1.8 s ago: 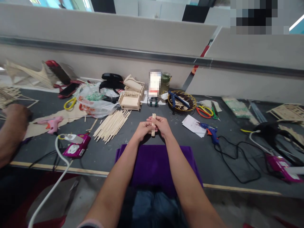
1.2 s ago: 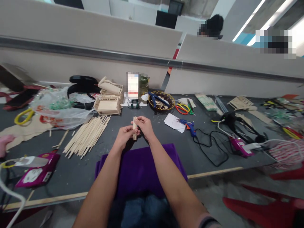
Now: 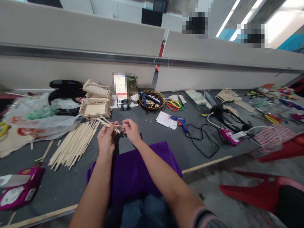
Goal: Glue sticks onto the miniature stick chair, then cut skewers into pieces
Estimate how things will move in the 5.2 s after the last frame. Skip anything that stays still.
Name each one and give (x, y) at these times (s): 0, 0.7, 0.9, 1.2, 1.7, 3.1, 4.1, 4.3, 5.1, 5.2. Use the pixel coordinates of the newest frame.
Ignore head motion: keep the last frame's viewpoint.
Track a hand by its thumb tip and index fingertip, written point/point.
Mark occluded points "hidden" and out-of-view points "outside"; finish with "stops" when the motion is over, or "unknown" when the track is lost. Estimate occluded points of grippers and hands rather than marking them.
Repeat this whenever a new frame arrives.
small bundle of wooden sticks: (110, 125) (122, 128) (123, 127) (124, 126) (125, 127) (126, 129) (128, 129) (128, 129) (127, 133) (127, 133)
left hand: (114, 124)/(113, 124) (130, 129)/(127, 128) (130, 130)/(128, 128) (130, 130)/(128, 131) (131, 132)/(129, 132) (131, 130)/(129, 134) (131, 131)/(129, 135) (131, 131)/(128, 135) (132, 136)/(132, 136) (132, 136)/(131, 136)
right hand: (122, 124)/(122, 123) (121, 124)/(116, 124) (120, 125)/(116, 126) (121, 125)/(118, 126) (121, 125)/(118, 128) (122, 124)/(120, 124) (124, 127)/(122, 126) (124, 125)/(123, 126) (121, 127)/(122, 128) (121, 128)/(122, 128)

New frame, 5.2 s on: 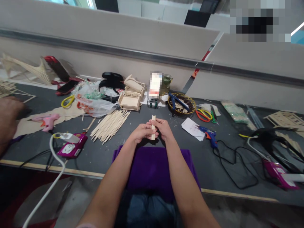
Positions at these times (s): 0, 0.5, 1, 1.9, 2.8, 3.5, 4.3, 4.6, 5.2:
small bundle of wooden sticks: (153, 127) (143, 115) (145, 118) (154, 127) (153, 123) (152, 123) (156, 122) stops
left hand: (157, 132)/(156, 131) (147, 119)/(147, 118) (147, 121)/(148, 121) (157, 129)/(157, 129) (153, 125)/(149, 130) (154, 126)/(148, 130) (134, 123)/(135, 123) (120, 128)/(119, 128) (120, 127)/(120, 128)
right hand: (150, 121)/(149, 122) (163, 115)/(162, 113) (159, 118)/(159, 116) (152, 120)/(151, 120) (151, 121)/(149, 121) (151, 121)/(149, 120) (158, 117)/(156, 117) stops

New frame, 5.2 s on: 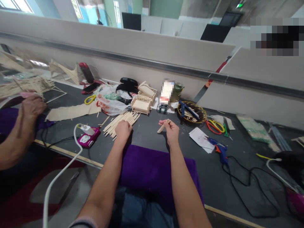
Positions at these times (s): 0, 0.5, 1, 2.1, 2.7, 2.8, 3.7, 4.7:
single wooden stick: hidden (136, 123) (159, 124) (152, 120) (157, 122) (158, 122) (155, 118) (158, 124)
left hand: (130, 126)/(129, 127) (141, 120)/(138, 120) (162, 124)/(160, 124) (154, 120)/(155, 118) (157, 122)/(161, 117) (157, 122)/(160, 117) (157, 121)/(156, 117) (159, 125)/(158, 125)

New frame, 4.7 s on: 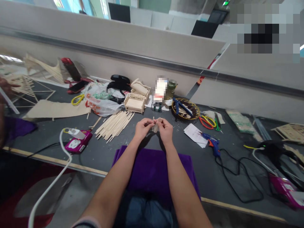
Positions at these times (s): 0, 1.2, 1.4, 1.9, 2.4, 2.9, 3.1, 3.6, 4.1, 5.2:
small bundle of wooden sticks: (156, 127) (157, 127) (157, 127) (156, 127) (158, 129) (159, 132) (158, 132) (159, 130) (160, 130) (156, 122)
left hand: (155, 125)/(154, 124) (158, 130)/(154, 133) (159, 131)/(157, 133) (158, 132)/(158, 134) (162, 133)/(159, 133) (160, 129)/(162, 133) (161, 129)/(162, 132) (162, 130)/(162, 134) (159, 128)/(162, 132) (159, 122)/(156, 128)

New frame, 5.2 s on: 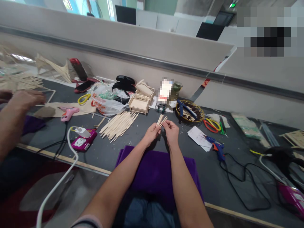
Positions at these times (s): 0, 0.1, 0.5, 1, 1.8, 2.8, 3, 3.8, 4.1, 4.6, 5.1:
small bundle of wooden sticks: (160, 124) (160, 123) (161, 123) (162, 128) (159, 127) (160, 127) (160, 126) (160, 127) (160, 128) stops
left hand: (163, 124)/(160, 129) (163, 124)/(159, 129) (162, 124)/(159, 129) (165, 129)/(163, 132) (163, 132)/(159, 134) (164, 130)/(159, 133) (164, 130)/(159, 133) (164, 130)/(157, 133) (165, 132)/(162, 133) (166, 133)/(164, 133) (166, 134)/(165, 133)
right hand: (163, 122)/(163, 122) (163, 122)/(162, 122) (164, 121)/(163, 121) (162, 122)/(160, 121) (158, 125)/(156, 125) (159, 123)/(156, 124) stops

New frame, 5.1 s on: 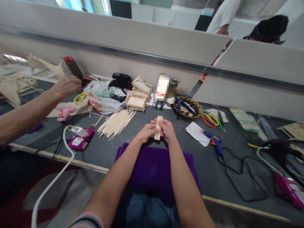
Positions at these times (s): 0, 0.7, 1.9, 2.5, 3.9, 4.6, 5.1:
left hand: (163, 130)/(162, 130) (161, 128)/(158, 131) (149, 119)/(148, 122) (158, 126)/(157, 126) (162, 129)/(157, 131) (163, 130)/(160, 131) (164, 134)/(163, 133)

